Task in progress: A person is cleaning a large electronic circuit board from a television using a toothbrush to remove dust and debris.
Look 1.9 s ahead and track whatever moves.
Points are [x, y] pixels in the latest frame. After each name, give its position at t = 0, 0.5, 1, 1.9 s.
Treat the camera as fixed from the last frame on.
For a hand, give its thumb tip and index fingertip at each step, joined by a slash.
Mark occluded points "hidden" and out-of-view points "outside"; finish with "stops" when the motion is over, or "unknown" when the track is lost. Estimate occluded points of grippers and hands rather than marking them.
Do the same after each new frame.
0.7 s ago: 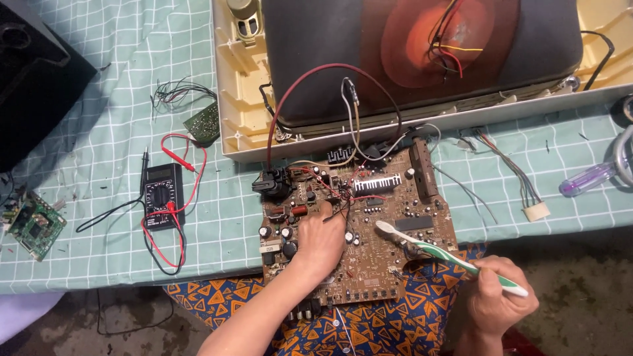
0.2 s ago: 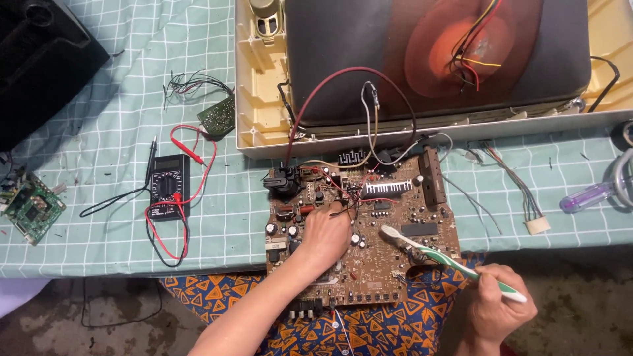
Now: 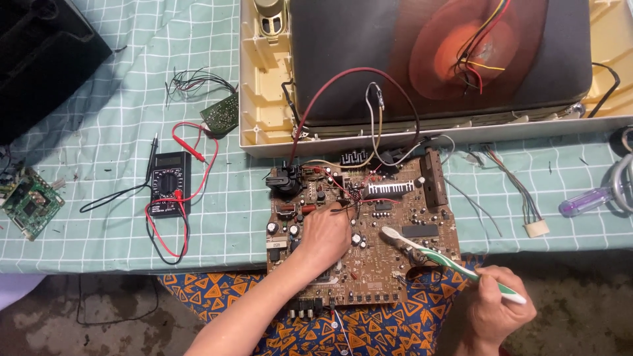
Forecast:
green and white toothbrush: [453, 265] [446, 264] [437, 261] [424, 235]
left hand: [333, 226]/[351, 219] [333, 230]/[340, 230] [334, 228]/[333, 219] [338, 249]/[332, 235]
right hand: [484, 277]/[481, 272] [477, 274]/[475, 270] [465, 269]/[461, 265] [445, 237]/[438, 242]

